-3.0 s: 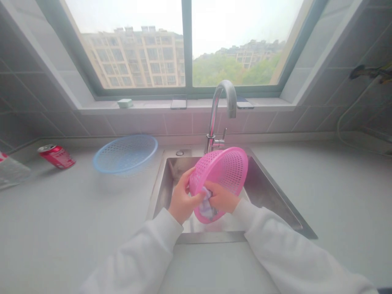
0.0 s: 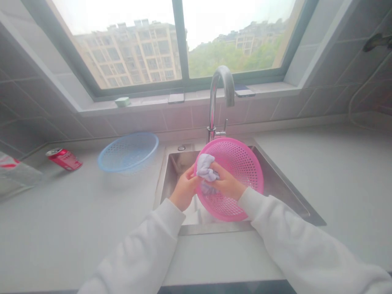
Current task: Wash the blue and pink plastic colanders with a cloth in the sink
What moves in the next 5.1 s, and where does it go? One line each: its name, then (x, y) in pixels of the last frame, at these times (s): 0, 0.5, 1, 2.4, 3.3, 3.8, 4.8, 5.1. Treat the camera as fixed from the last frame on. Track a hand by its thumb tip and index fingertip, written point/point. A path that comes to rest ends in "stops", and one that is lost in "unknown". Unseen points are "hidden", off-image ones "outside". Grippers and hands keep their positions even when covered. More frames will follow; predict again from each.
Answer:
pink plastic colander: (230, 178) (225, 182) (228, 181) (216, 181) (216, 180) (222, 185) (216, 176) (217, 179)
lavender-gray cloth: (207, 172) (217, 197) (218, 160) (210, 196) (211, 190) (219, 181) (219, 183) (217, 194)
left hand: (207, 175)/(207, 165) (206, 176)/(204, 162) (208, 181)/(208, 164) (199, 173)/(197, 161) (198, 172)/(196, 159) (208, 180)/(206, 163) (203, 176)/(198, 158) (204, 177)/(199, 160)
right hand: (204, 178)/(202, 170) (227, 204)/(220, 205) (224, 167)/(216, 161) (219, 198)/(208, 201) (214, 191)/(207, 189) (217, 173)/(214, 167) (216, 177)/(213, 175) (212, 185)/(209, 184)

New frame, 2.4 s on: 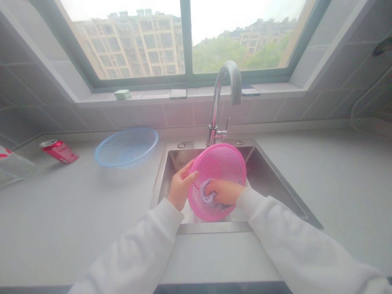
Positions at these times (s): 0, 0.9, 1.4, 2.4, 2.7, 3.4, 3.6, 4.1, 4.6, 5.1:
pink plastic colander: (217, 180) (217, 179) (223, 185) (217, 176) (217, 178) (219, 185) (222, 183) (224, 180) (227, 179) (222, 169)
lavender-gray cloth: (209, 195) (210, 189) (219, 180) (219, 183) (217, 194) (221, 177) (214, 202) (213, 190) (220, 173) (226, 176)
left hand: (200, 171)/(198, 159) (199, 171)/(197, 157) (208, 180)/(207, 162) (204, 175)/(199, 156) (204, 176)/(200, 159) (207, 179)/(205, 161) (208, 180)/(206, 161) (210, 184)/(208, 163) (210, 184)/(206, 162) (208, 184)/(202, 159)
right hand: (218, 197)/(207, 200) (214, 190)/(207, 188) (217, 173)/(214, 167) (216, 177)/(213, 174) (212, 184)/(209, 183) (220, 171)/(216, 166) (209, 193)/(201, 189) (212, 181)/(204, 176) (221, 171)/(215, 163) (230, 167)/(226, 160)

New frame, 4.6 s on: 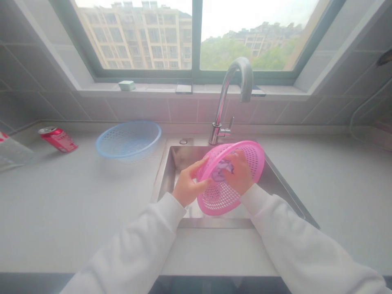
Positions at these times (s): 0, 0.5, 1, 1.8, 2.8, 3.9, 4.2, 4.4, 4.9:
pink plastic colander: (230, 176) (225, 166) (226, 168) (191, 144) (200, 136) (201, 135) (203, 135) (204, 137) (200, 133)
lavender-gray cloth: (222, 171) (227, 174) (228, 199) (230, 173) (233, 180) (227, 185) (234, 182) (236, 180) (227, 186)
left hand: (213, 180)/(210, 158) (211, 180)/(206, 156) (209, 182)/(207, 159) (171, 153)/(168, 142) (199, 168)/(185, 146) unknown
right hand: (223, 168)/(218, 160) (232, 165)/(228, 158) (222, 182)/(214, 180) (228, 164)/(227, 159) (233, 156)/(230, 151) (220, 160)/(220, 156) (226, 157)/(227, 155) (230, 155)/(230, 153) (219, 161)/(220, 159)

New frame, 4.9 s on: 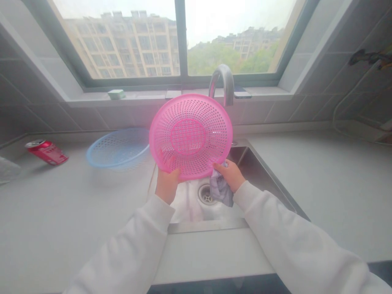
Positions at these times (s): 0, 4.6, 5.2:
lavender-gray cloth: (220, 187) (224, 189) (215, 196)
right hand: (211, 162)/(213, 161) (211, 168)/(212, 165) (203, 173)/(204, 169)

